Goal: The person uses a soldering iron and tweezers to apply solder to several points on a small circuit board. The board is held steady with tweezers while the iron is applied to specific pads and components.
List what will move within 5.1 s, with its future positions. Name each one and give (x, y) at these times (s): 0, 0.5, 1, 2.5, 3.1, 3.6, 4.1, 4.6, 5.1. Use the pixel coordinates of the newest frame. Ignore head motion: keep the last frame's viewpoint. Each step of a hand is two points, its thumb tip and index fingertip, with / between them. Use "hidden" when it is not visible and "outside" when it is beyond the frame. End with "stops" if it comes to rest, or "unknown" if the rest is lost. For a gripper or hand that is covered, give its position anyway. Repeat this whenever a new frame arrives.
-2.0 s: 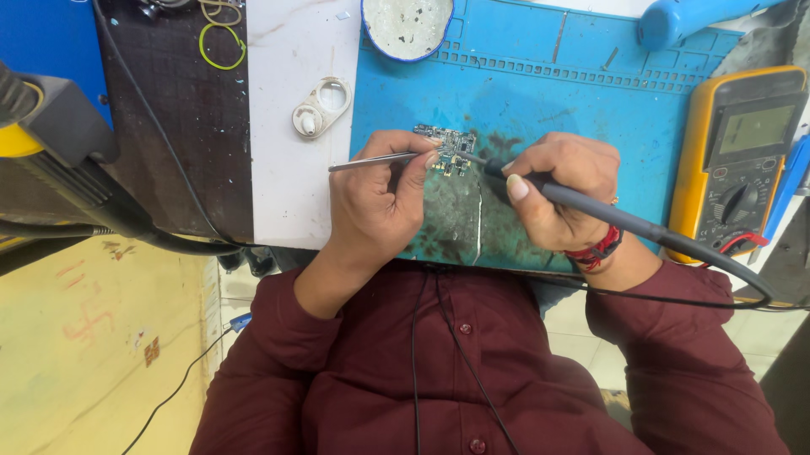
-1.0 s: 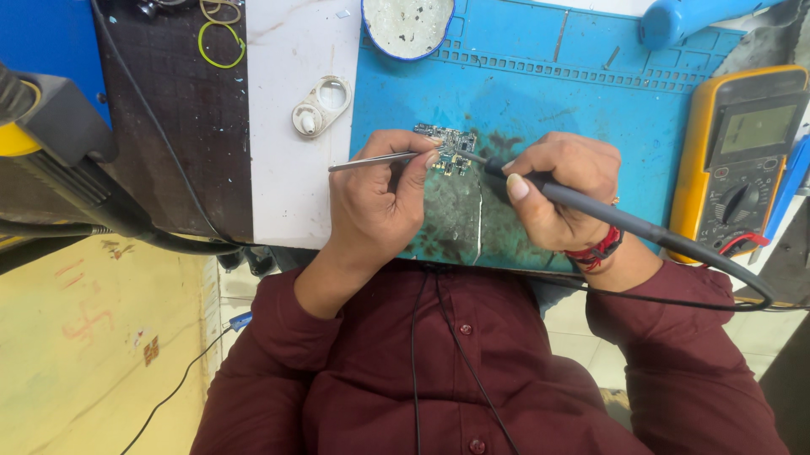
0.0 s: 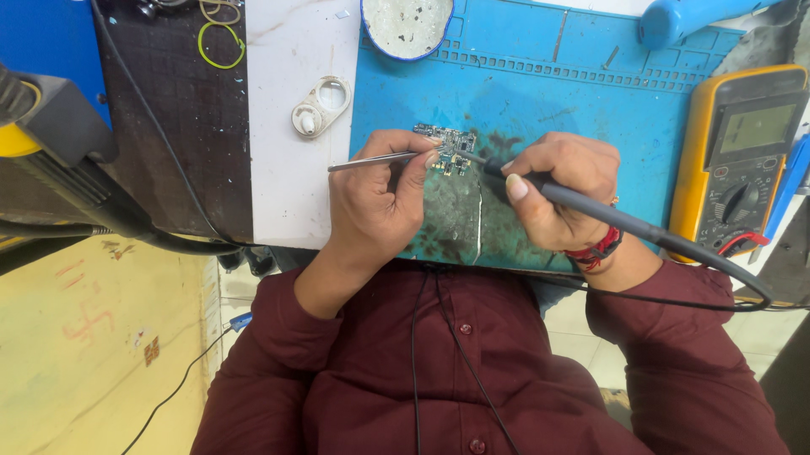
grey soldering iron: (585, 203) (603, 191) (504, 194) (530, 272) stops
metal tweezers: (382, 159) (372, 152) (340, 174) (390, 194) (388, 193) (388, 194) (387, 195) (388, 192) (387, 184)
small circuit board: (447, 148) (443, 142) (437, 168) (441, 157) (441, 156) (441, 157) (440, 159) (441, 157) (439, 152)
left hand: (429, 148)/(425, 140) (422, 139)/(417, 131) (395, 164)/(384, 149) (430, 187)/(426, 178) (429, 185)/(422, 178) (429, 186)/(422, 180) (428, 189)/(421, 182) (426, 185)/(422, 178) (425, 179)/(420, 172)
right hand: (513, 174)/(521, 172) (538, 158)/(543, 152) (474, 192)/(474, 145) (488, 228)/(500, 226) (486, 231)/(498, 227) (487, 228)/(499, 226) (487, 231)/(498, 227) (486, 227)/(496, 225) (486, 221)/(496, 219)

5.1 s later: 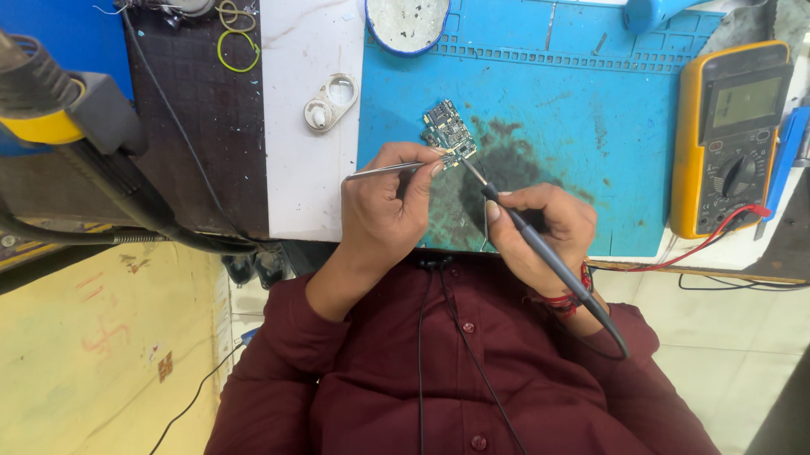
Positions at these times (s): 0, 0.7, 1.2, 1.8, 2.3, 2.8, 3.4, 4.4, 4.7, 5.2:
grey soldering iron: (540, 246) (542, 248) (543, 245) (544, 245) (544, 244) (540, 245) (540, 245) (546, 242) (546, 241) (570, 240)
right hand: (495, 203)/(506, 200) (495, 201)/(504, 198) (497, 199)/(506, 195) (499, 198)/(508, 194) (498, 198)/(509, 194) (495, 199)/(506, 194) (493, 201)/(505, 195) (499, 194)/(510, 191) (500, 193)/(511, 190) (529, 200)/(543, 179)

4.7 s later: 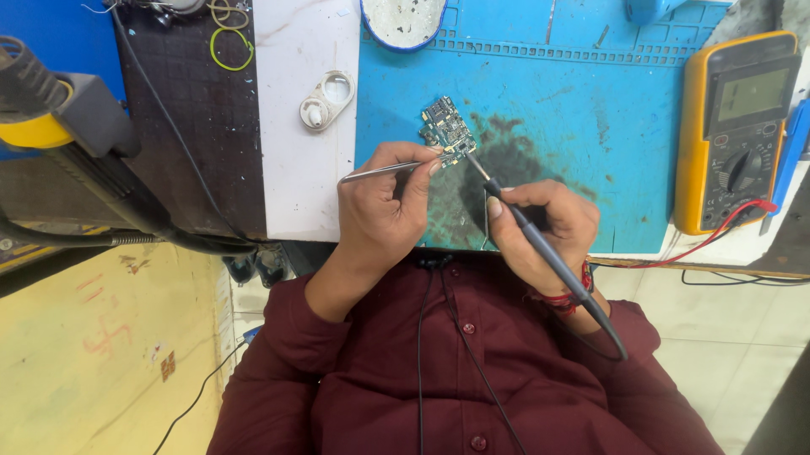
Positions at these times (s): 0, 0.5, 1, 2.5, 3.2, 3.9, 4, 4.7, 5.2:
grey soldering iron: (543, 246) (567, 245) (590, 235) (558, 235) stops
right hand: (497, 198)/(508, 195) (526, 205)/(540, 184) (552, 186)/(562, 175) (501, 184)/(516, 176) (501, 186)/(515, 180) (500, 187)/(515, 184) (501, 188)/(514, 184) (498, 189)/(507, 183) (497, 187)/(507, 184)

